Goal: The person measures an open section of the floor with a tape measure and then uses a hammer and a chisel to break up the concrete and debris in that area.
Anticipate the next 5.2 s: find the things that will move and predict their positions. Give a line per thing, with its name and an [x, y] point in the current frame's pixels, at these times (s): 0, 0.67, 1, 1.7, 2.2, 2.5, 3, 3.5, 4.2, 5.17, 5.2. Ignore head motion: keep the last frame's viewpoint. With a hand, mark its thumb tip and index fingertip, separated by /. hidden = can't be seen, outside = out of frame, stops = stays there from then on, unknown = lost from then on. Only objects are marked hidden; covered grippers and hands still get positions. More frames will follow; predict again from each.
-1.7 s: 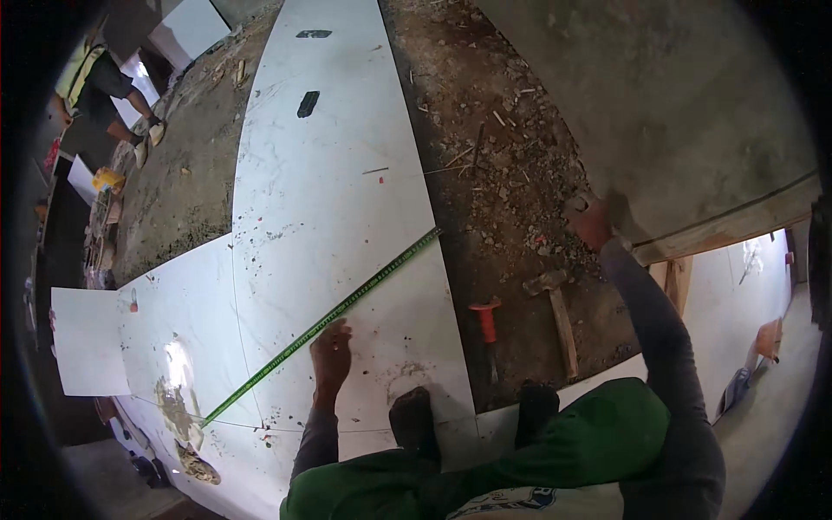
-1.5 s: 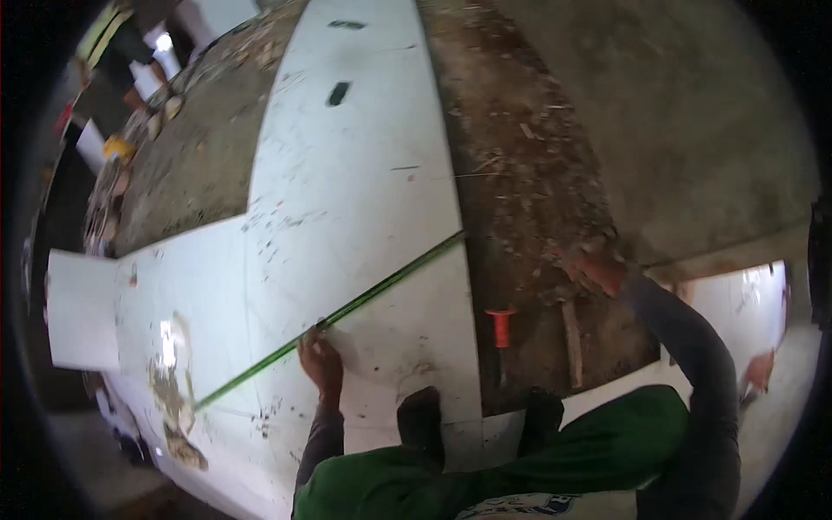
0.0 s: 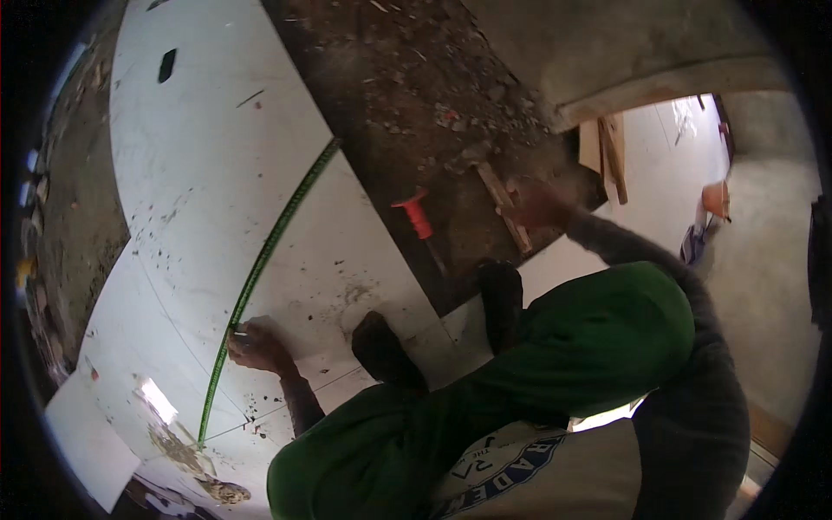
green tape measure strip: [256, 270] [289, 231] [279, 228] [298, 194] [290, 227] [290, 227] [290, 227] [290, 227] [290, 227] [358, 211] [364, 207]
small sledgehammer with wooden handle: [498, 195] [464, 163] [481, 166] [521, 176] [594, 270] [589, 270] [596, 247] stops
left hand: [244, 323]/[231, 328] [375, 191]/[365, 176] [287, 217]/[264, 202] [284, 224]/[256, 203] [270, 236]/[257, 202] [271, 224]/[256, 205] [276, 206]/[277, 202] [333, 273]/[334, 293] [309, 303]/[306, 301] [337, 218]/[339, 217] [341, 218]/[343, 216]
right hand: [504, 210]/[511, 201] [481, 198]/[489, 193] [489, 199]/[495, 210] [519, 207]/[519, 222] [581, 288]/[576, 297] [578, 288]/[573, 299] [580, 240]/[584, 248] [468, 86]/[473, 67] [348, 52]/[333, 44] [456, 157]/[444, 163] [458, 155]/[445, 161]

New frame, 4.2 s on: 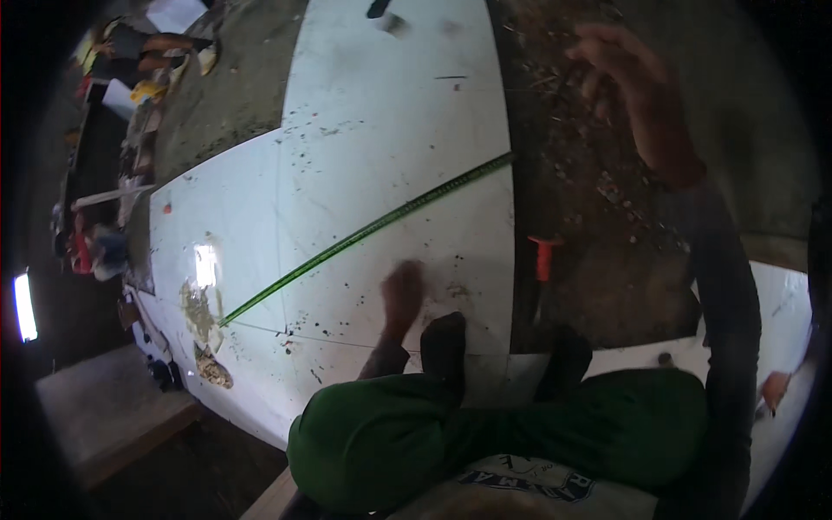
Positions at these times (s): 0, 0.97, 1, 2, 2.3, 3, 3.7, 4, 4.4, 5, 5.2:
green tape measure strip: [358, 237] [468, 225] [474, 225] [416, 215] [410, 210] [483, 236] [485, 232] [488, 231] [496, 233] [497, 241] [495, 241]
chisel with orange grip: [543, 266] [543, 266] [543, 266] [543, 266] [543, 266] [543, 266] [580, 264] [645, 278] [618, 245] stops
left hand: [417, 272]/[415, 269] [486, 219]/[488, 219] [490, 220]/[492, 220] [434, 220]/[429, 221] [432, 221]/[428, 222] [468, 232]/[469, 229] [472, 225]/[475, 218] [468, 225]/[470, 220] [477, 226]/[477, 220] stops
right hand: [583, 95]/[570, 80] [608, 228]/[594, 227] [609, 226]/[596, 225] [625, 219]/[651, 207] [610, 216]/[618, 201] [652, 237]/[639, 241] [559, 273]/[564, 281] [631, 280]/[624, 293] [622, 251]/[613, 250] [555, 260]/[557, 238] [569, 262]/[568, 250]

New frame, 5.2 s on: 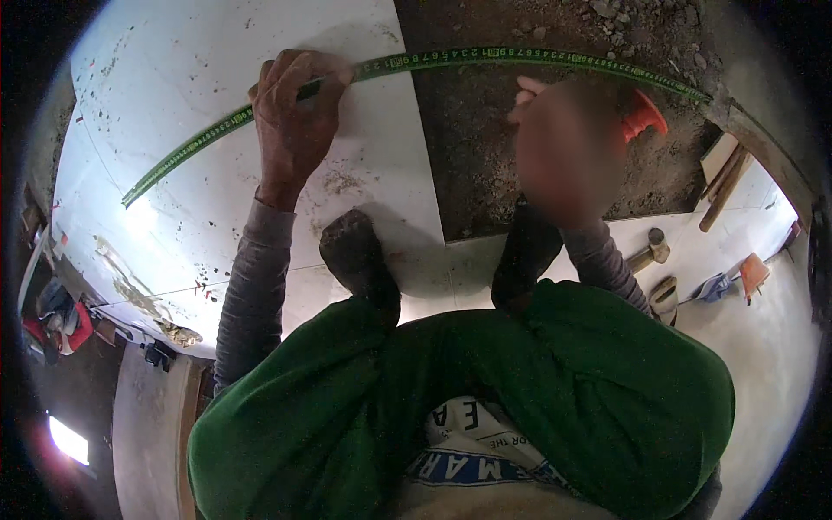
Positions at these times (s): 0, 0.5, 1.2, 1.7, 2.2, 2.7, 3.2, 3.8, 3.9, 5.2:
green tape measure strip: [400, 62] [430, 57] [498, 47] [483, 52] [498, 51] [496, 55] [492, 51] [480, 50] [452, 44] outside
chisel with orange grip: [637, 121] [644, 130] [567, 153] stops
chipping hammer with wooden handle: [725, 191] [725, 191] [725, 191] [725, 191] [725, 191] [725, 191] [725, 191] [725, 191] [725, 191] [673, 139]
left hand: [344, 76]/[338, 68] [344, 73]/[336, 66] [309, 74]/[308, 71] [288, 89]/[283, 87] [306, 85]/[299, 82] [302, 88]/[300, 84] [299, 87]/[297, 83] [294, 79]/[293, 75] [248, 92]/[246, 89] [168, 58]/[161, 42]
right hand: [518, 108]/[515, 85] [609, 115]/[639, 104] [638, 85]/[617, 82] [603, 66]/[585, 75] [627, 70]/[602, 77] [629, 79]/[602, 80] [632, 75]/[600, 78] [619, 75]/[595, 77] [624, 94]/[605, 90] [663, 176]/[669, 186]

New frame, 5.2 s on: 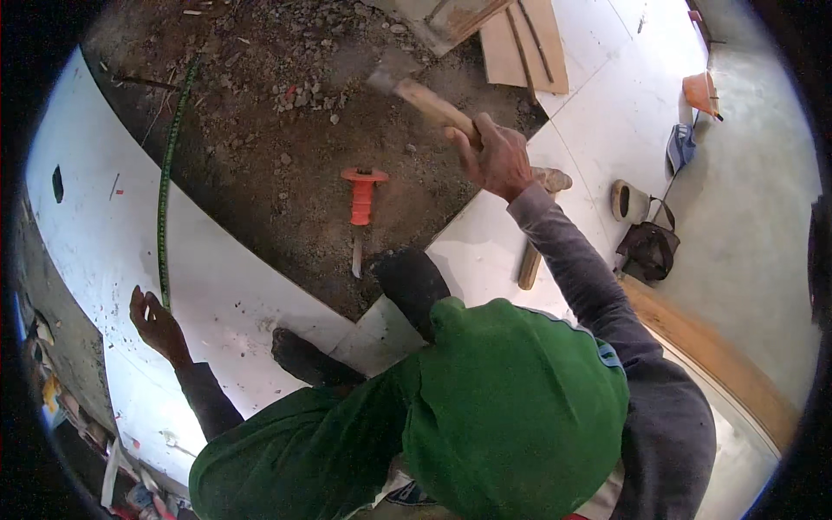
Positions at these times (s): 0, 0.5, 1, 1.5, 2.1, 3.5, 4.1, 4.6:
green tape measure strip: [162, 221] [163, 237] [159, 243] [162, 243] [164, 242] [163, 245] [162, 249] [163, 256]
chipping hammer with wooden handle: [432, 104] [451, 91] [408, 117] [434, 88] [435, 88] [450, 82] [423, 91] [369, 96]
left hand: [146, 297]/[137, 289] [158, 319]/[149, 311] [159, 321]/[148, 311] [156, 315]/[145, 309] [159, 317]/[150, 310] [155, 307]/[145, 300] [161, 318]/[153, 312] [164, 312]/[155, 304]
right hand: [453, 136]/[475, 133] [459, 122]/[482, 124] [446, 135]/[469, 128] [453, 126]/[477, 126] [458, 124]/[480, 123] [465, 111]/[489, 112] [442, 110]/[465, 107] [395, 125]/[421, 110]

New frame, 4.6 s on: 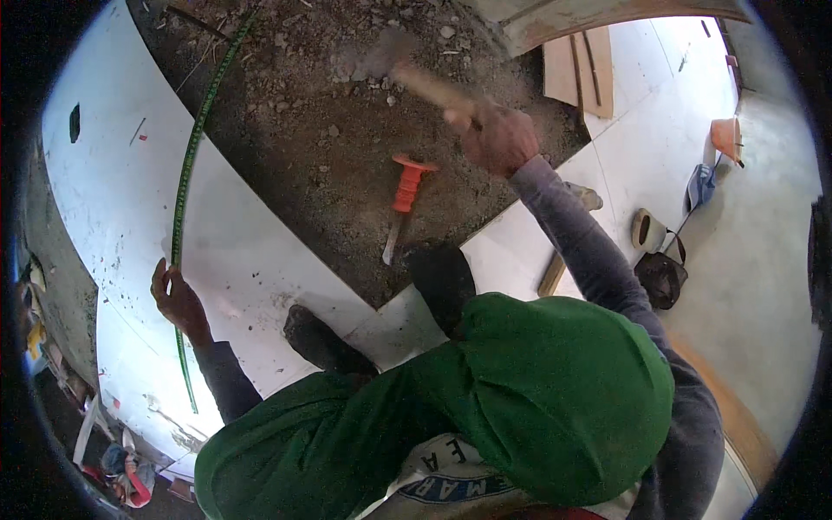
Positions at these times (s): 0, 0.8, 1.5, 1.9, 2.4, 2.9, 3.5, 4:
green tape measure strip: [179, 211] [183, 204] [188, 233] [192, 252] [220, 242] stops
chipping hammer with wooden handle: [429, 86] [361, 117] [338, 56] [414, 3] [385, 1] [304, 37] outside [314, 61]
left hand: [171, 270]/[162, 260] [177, 266]/[162, 259] [186, 286]/[178, 280] [186, 305]/[177, 294] [183, 296]/[181, 296] stops
right hand: [453, 120]/[478, 110] [430, 114]/[453, 95] [376, 86]/[409, 73] [424, 41]/[453, 25] [400, 39]/[436, 41] [355, 36]/[397, 41] [399, 17]/[434, 18] [372, 68]/[402, 57]

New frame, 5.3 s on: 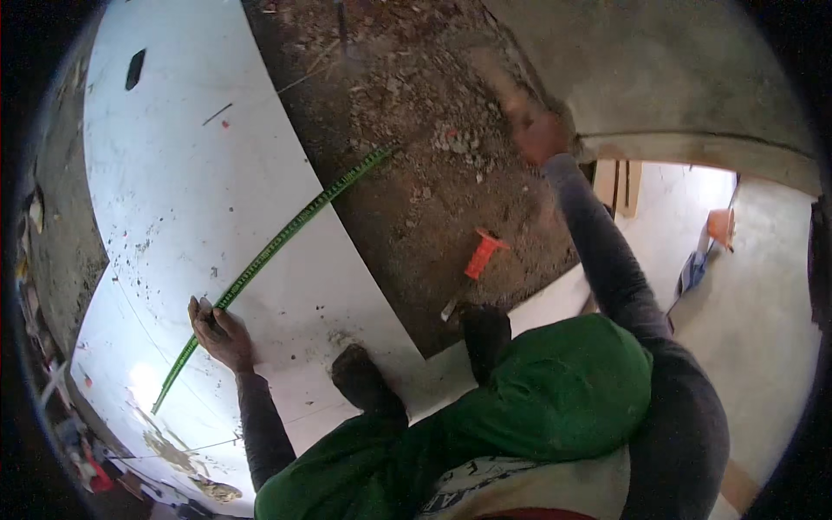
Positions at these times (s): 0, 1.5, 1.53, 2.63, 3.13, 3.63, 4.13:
chipping hammer with wooden handle: [501, 81] [515, 70] [512, 70] [521, 85] [453, 91] [390, 162] [505, 84]
right hand: [499, 132]/[510, 133] [494, 123]/[496, 116] [506, 112]/[506, 112] [518, 127]/[533, 140] [469, 143]/[495, 152] [458, 163]/[480, 148] [498, 128]/[514, 130]

